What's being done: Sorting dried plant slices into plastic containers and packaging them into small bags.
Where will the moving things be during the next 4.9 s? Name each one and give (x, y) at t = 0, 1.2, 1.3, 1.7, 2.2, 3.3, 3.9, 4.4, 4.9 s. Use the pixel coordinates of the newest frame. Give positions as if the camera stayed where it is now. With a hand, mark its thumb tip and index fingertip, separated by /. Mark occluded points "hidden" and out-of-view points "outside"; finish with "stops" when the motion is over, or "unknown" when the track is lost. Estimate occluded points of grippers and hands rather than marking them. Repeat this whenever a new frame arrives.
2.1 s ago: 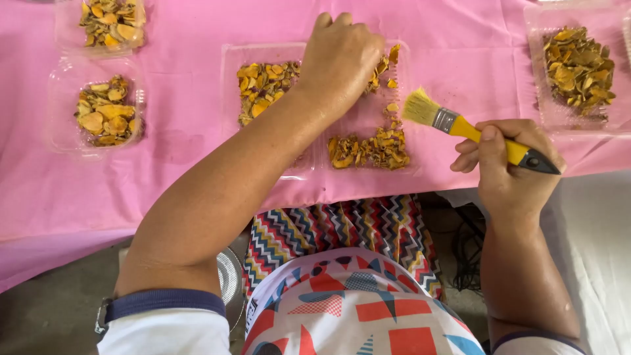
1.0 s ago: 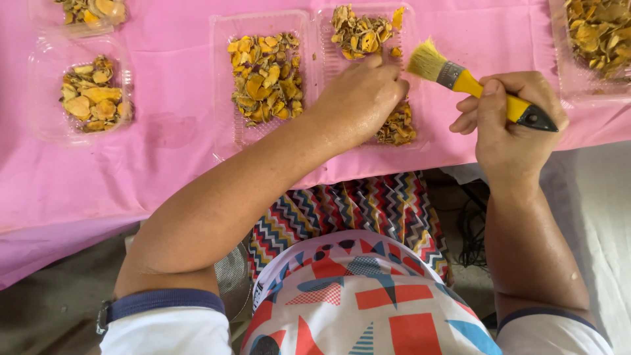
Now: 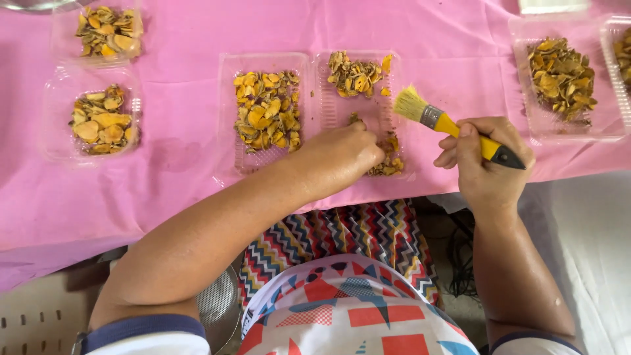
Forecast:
yellow paintbrush with black handle tip: (456, 130) (450, 141) (453, 143) (439, 159) (442, 159) (451, 151) (466, 155) (432, 141) (426, 135)
pinch of dried yellow slices: hidden hidden hidden (364, 119) (361, 119) (360, 99) (354, 59) hidden hidden
left hand: (339, 163)/(350, 172) (346, 158)/(347, 149) (341, 152)/(350, 149) (367, 135)/(378, 114) (360, 121)/(366, 101) (356, 115)/(359, 84) (351, 54)/(370, 36) (359, 101)/(341, 77) (339, 164)/(345, 159)
right hand: (467, 125)/(461, 128) (462, 138)/(456, 138) (465, 140)/(460, 140) (450, 155)/(441, 155) (459, 153)/(455, 153) (470, 143)/(461, 148) (482, 149)/(475, 151) (439, 137)/(433, 137) (434, 133)/(428, 134)

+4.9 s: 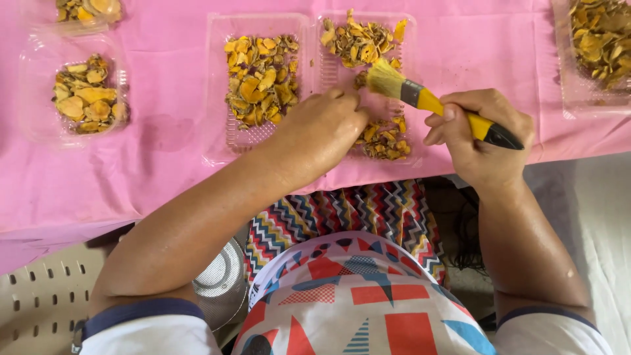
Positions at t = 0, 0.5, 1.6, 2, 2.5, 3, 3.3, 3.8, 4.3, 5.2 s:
yellow paintbrush with black handle tip: (442, 107) (453, 101) (448, 110) (445, 107) (445, 109) (443, 110) (446, 112) (457, 140) (443, 159) (476, 126)
pinch of dried yellow slices: hidden hidden hidden hidden hidden hidden hidden (367, 94) (358, 78) (377, 95)
left hand: (343, 140)/(350, 134) (338, 155)/(351, 155) (377, 136)/(374, 140) (390, 125)/(385, 131) (356, 130)/(346, 140) (355, 132)/(344, 122) (326, 125)/(339, 120) (359, 100)/(375, 94) (355, 89)/(362, 83) (368, 98)/(380, 83)
right hand: (451, 104)/(444, 105) (457, 97)/(454, 101) (453, 111)/(450, 107) (449, 109)/(448, 105) (449, 113)/(449, 110) (449, 114)/(447, 111) (450, 116)/(450, 113) (473, 134)/(466, 135) (452, 169)/(438, 152) (501, 117)/(487, 120)

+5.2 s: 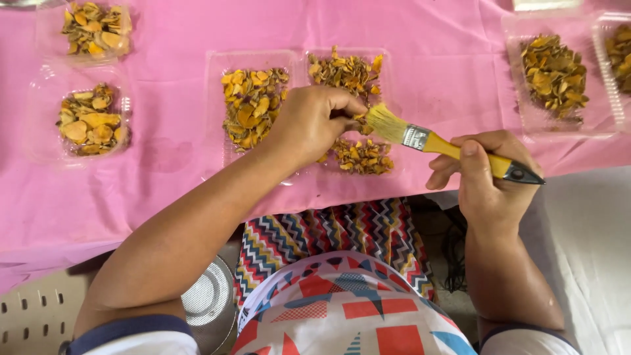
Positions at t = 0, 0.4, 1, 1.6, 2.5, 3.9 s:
yellow paintbrush with black handle tip: (449, 149) (457, 135) (445, 136) (432, 138) (467, 137) (383, 147)
pinch of dried yellow slices: (363, 122) (355, 125) (353, 116) (361, 101) hidden hidden
left hand: (355, 125)/(365, 112) (345, 124)/(357, 116) (350, 120)/(353, 114) (353, 110)/(351, 96) (312, 74)/(331, 76) (311, 141)/(306, 144)
right hand: (469, 141)/(458, 144) (479, 124)/(465, 130) (465, 122)/(451, 135) (449, 128)/(437, 135) (491, 133)/(482, 142) (384, 150)/(377, 146)

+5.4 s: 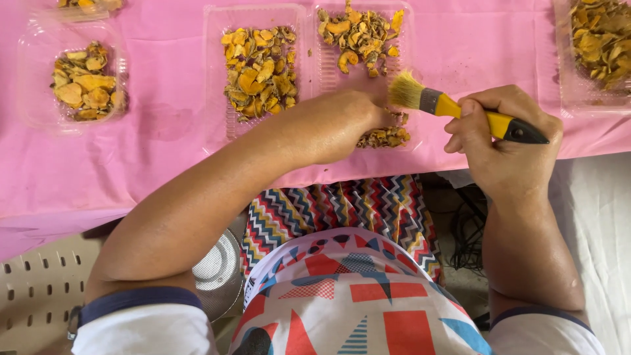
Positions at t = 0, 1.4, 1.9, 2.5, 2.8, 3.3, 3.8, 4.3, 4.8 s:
yellow paintbrush with black handle tip: (464, 111) (464, 111) (463, 112) (465, 109) (475, 112) (471, 114) (459, 120) (473, 121) (514, 111)
pinch of dried yellow slices: hidden hidden hidden hidden (371, 94) (371, 78) (367, 75) (366, 75) (359, 5)
left hand: (364, 128)/(374, 141) (355, 124)/(364, 128) (371, 113)/(376, 121) (359, 85)/(386, 101) (361, 103)/(382, 90) (371, 89)/(378, 75) (366, 84)/(370, 74) (362, 87)/(368, 76) (355, 1)/outside
right hand: (468, 103)/(463, 107) (470, 103)/(464, 108) (469, 104)/(463, 109) (475, 105)/(467, 104) (494, 104)/(483, 104) (491, 109)/(479, 106) (475, 112)/(464, 113) (497, 116)/(485, 111) (539, 104)/(528, 107)

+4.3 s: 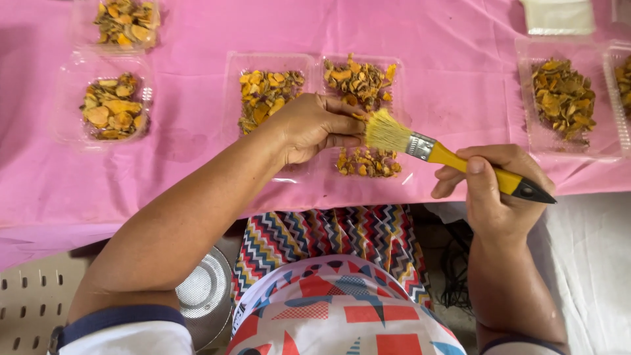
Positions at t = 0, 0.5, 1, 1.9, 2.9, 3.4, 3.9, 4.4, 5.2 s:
yellow paintbrush with black handle tip: (455, 161) (488, 154) (462, 156) (437, 150) (435, 145) (436, 145) (433, 148) (444, 164) (455, 154)
pinch of dried yellow slices: (365, 118) (360, 63) hidden hidden hidden hidden hidden hidden hidden
left hand: (361, 128)/(366, 119) (356, 59)/(366, 58) (326, 72)/(362, 58) (349, 164)/(366, 148) (388, 166)/(384, 166) (368, 169)/(354, 158) (382, 153)/(364, 161) (368, 129)/(373, 119) (367, 114)/(369, 104)
right hand: (473, 158)/(464, 153) (507, 149)/(500, 152) (472, 150)/(467, 153) (439, 146)/(436, 147) (435, 142)/(434, 143) (439, 142)/(437, 145) (436, 146)/(434, 148) (456, 161)/(452, 157) (478, 150)/(467, 149)

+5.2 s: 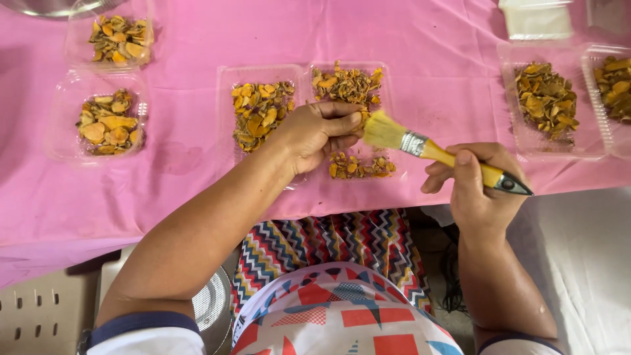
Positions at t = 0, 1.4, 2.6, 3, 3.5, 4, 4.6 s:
yellow paintbrush with black handle tip: (444, 157) (472, 154) (441, 153) (418, 138) (417, 135) (417, 139) (421, 141)
pinch of dried yellow slices: (363, 117) (353, 73) hidden hidden hidden hidden hidden
left hand: (358, 120)/(361, 111) (351, 75)/(353, 69) (345, 149)/(337, 157) (356, 156)/(353, 163) (364, 162)/(365, 160) (379, 175)/(387, 166) (366, 176)/(357, 174)
right hand: (465, 152)/(455, 151) (487, 145)/(475, 149) (448, 148)/(442, 145) (418, 131)/(412, 131) (417, 132)/(414, 132) (417, 135)/(414, 136) (420, 137)/(419, 139)

